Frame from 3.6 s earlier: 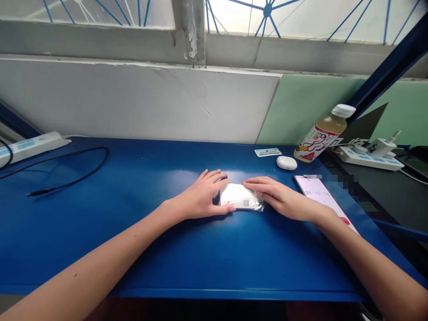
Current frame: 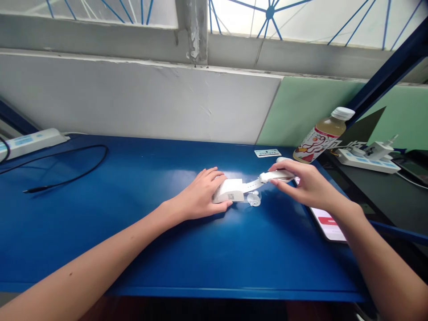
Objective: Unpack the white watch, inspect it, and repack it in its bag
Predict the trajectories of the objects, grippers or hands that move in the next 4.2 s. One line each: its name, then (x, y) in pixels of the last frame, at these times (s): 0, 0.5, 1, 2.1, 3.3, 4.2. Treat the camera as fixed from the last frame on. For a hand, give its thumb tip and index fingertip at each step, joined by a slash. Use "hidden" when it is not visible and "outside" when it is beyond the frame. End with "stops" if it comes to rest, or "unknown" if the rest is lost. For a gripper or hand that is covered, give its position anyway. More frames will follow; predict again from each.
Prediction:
white wristwatch: (265, 177) (284, 163) (261, 153) (235, 156) (241, 154) (242, 159)
left hand: (230, 204)/(229, 184) (231, 201)/(229, 171) (250, 206)/(253, 207) (240, 183)/(248, 200) (249, 189)/(253, 194) (247, 196)/(256, 194)
right hand: (274, 181)/(270, 175) (290, 160)/(293, 163) (247, 157)/(248, 166) (241, 139)/(214, 152) (230, 155)/(218, 142) (239, 146)/(217, 154)

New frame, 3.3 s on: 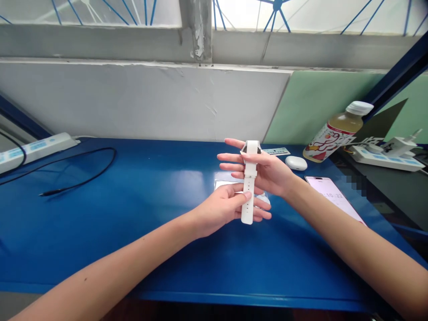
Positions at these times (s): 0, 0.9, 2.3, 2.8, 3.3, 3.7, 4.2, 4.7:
white wristwatch: (251, 155) (252, 160) (244, 163) (245, 172) (245, 173) (245, 173) (245, 167) (251, 188)
left hand: (261, 191)/(265, 196) (259, 199)/(268, 197) (246, 177)/(256, 178) (254, 183)/(268, 192) (256, 185)/(265, 199) (255, 182)/(264, 201) (248, 177)/(253, 191) (253, 197)/(251, 185)
right hand: (240, 156)/(226, 142) (249, 146)/(226, 155) (241, 145)/(237, 158) (236, 160)/(226, 164) (250, 136)/(225, 159) (256, 131)/(223, 155) (248, 140)/(224, 153) (271, 197)/(259, 185)

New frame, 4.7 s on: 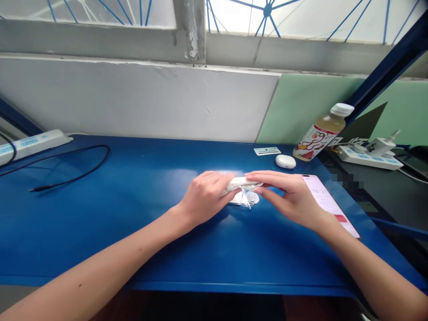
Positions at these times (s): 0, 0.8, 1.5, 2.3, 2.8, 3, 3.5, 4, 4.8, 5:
white wristwatch: (239, 182) (249, 188) (243, 191) (242, 190) hidden hidden hidden hidden hidden hidden
left hand: (240, 191)/(240, 181) (235, 195)/(234, 178) (237, 200)/(235, 182) (235, 203)/(237, 183) (236, 205)/(238, 182) (237, 211)/(238, 183) (237, 212)/(237, 183) (237, 212)/(236, 183) (236, 207)/(238, 187) (234, 203)/(238, 185)
right hand: (256, 190)/(245, 179) (267, 195)/(263, 192) (254, 196)/(246, 192) (259, 200)/(249, 196) (254, 206)/(244, 190) (262, 190)/(257, 191) (248, 202)/(241, 190) (249, 202)/(239, 189) (240, 212)/(234, 195) (248, 194)/(239, 192)

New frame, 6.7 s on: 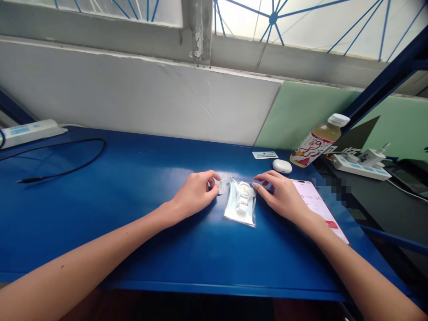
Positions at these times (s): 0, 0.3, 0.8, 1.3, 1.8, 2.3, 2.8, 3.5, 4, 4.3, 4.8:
left hand: (221, 185)/(221, 184) (223, 189)/(221, 180) (234, 219)/(232, 179) (235, 223)/(232, 179) (233, 222)/(229, 179) unknown
right hand: (256, 184)/(253, 182) (252, 219)/(247, 179) (251, 220)/(246, 178) (251, 221)/(248, 178) (251, 222)/(249, 176) (252, 223)/(248, 177) (256, 202)/(250, 177) (258, 212)/(252, 184) stops

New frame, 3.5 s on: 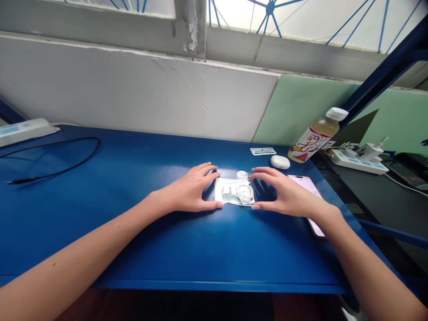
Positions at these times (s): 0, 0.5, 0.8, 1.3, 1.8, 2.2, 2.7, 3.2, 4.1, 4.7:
white wristwatch: (243, 193) (242, 193) (242, 192) (242, 191) (240, 183) hidden hidden hidden hidden hidden
clear plastic bag with white paper insert: (235, 192) (234, 192) (234, 191) (234, 191) (234, 183) (238, 189) (235, 190) (235, 191) (233, 192) (233, 193)
left hand: (222, 207)/(221, 176) (222, 207)/(221, 177) (222, 206)/(220, 177) (223, 208)/(223, 177) (222, 190)/(223, 179) (223, 202)/(230, 171) (225, 205)/(224, 176) (226, 207)/(222, 176) (226, 203)/(227, 178) (228, 203)/(228, 181)
right hand: (255, 208)/(250, 180) (254, 209)/(250, 182) (254, 209)/(249, 183) (255, 207)/(249, 182) (257, 189)/(247, 185) (254, 179)/(249, 180) (251, 209)/(247, 178) (252, 210)/(249, 178) (246, 206)/(242, 180) (249, 190)/(236, 177)

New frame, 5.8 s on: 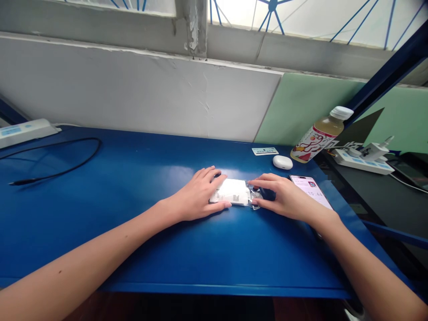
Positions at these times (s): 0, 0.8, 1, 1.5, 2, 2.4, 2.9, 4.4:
white wristwatch: hidden (253, 190) (252, 191) (250, 190) (284, 162) (259, 172) (237, 150) (231, 155)
left hand: (230, 205)/(229, 178) (227, 202)/(225, 178) (226, 202)/(226, 178) (228, 201)/(226, 179) (226, 200)/(225, 179) (233, 189)/(227, 152) (242, 176)/(251, 188) (238, 183)/(250, 196)
right hand: (255, 200)/(247, 186) (265, 195)/(260, 192) (261, 200)/(255, 186) (253, 197)/(247, 189) (294, 162)/(284, 162) (266, 175)/(259, 167) (236, 125)/(224, 150) (234, 147)/(211, 152)

